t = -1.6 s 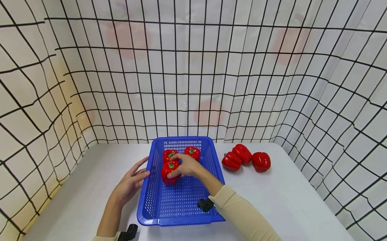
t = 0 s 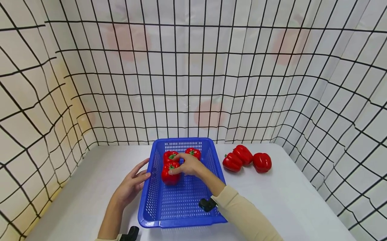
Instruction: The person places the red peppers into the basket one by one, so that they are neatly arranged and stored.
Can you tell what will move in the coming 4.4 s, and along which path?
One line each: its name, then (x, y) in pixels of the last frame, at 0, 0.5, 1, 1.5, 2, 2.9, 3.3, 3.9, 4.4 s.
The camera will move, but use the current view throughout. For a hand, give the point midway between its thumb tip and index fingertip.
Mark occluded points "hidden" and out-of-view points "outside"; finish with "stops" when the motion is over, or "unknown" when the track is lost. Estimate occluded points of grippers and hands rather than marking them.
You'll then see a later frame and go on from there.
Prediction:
right hand: (175, 166) (183, 162) (194, 152) (212, 146) (229, 146) (233, 151) (232, 155) (230, 157) (231, 158)

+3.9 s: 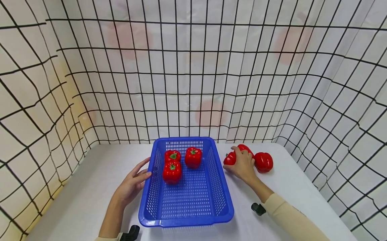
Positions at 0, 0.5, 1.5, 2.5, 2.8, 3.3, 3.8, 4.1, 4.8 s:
red bell pepper: (233, 161) (233, 161) (232, 163) (235, 166) (235, 167) (235, 166) (236, 157) (231, 150) (214, 152)
right hand: (231, 156) (232, 158) (234, 158) (240, 164) (237, 163) (237, 162) (238, 152) (234, 145) (216, 148)

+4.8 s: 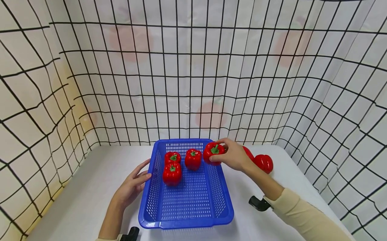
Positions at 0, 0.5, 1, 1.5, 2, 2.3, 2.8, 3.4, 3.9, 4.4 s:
red bell pepper: (214, 154) (208, 159) (204, 162) (202, 165) (199, 169) (198, 170) (197, 172) (197, 174) stops
right hand: (216, 150) (211, 156) (208, 159) (205, 162) (202, 166) (200, 168) (200, 170) stops

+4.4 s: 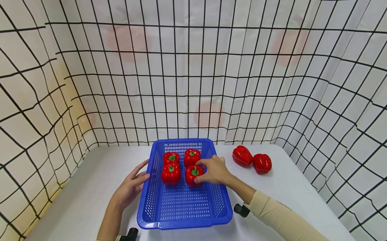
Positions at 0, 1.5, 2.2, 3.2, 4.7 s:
right hand: (198, 172) (205, 158) (226, 149) (258, 144) (264, 156)

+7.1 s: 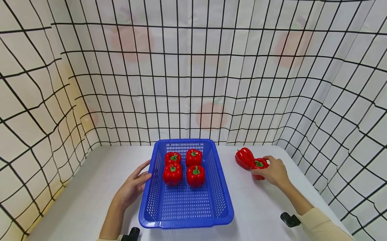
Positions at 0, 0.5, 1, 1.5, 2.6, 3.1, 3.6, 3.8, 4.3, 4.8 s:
red bell pepper: (260, 169) (248, 157) (229, 152) (211, 154) (181, 178) (172, 188) (170, 190) (169, 191) (170, 195) (171, 197)
right hand: (261, 165) (249, 154) (230, 147) (211, 151) (180, 177) (172, 187) (170, 188) (170, 190) (171, 193) (172, 195)

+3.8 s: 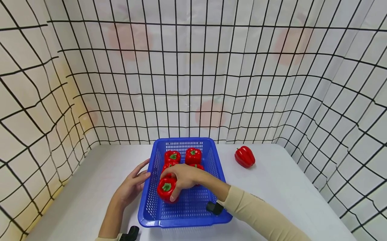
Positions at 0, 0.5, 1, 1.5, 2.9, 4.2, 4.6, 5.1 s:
red bell pepper: (168, 190) (169, 193) (170, 196) (171, 198) stops
right hand: (169, 189) (170, 192) (171, 194) (172, 197) (184, 179) (235, 144) (241, 141) (245, 144)

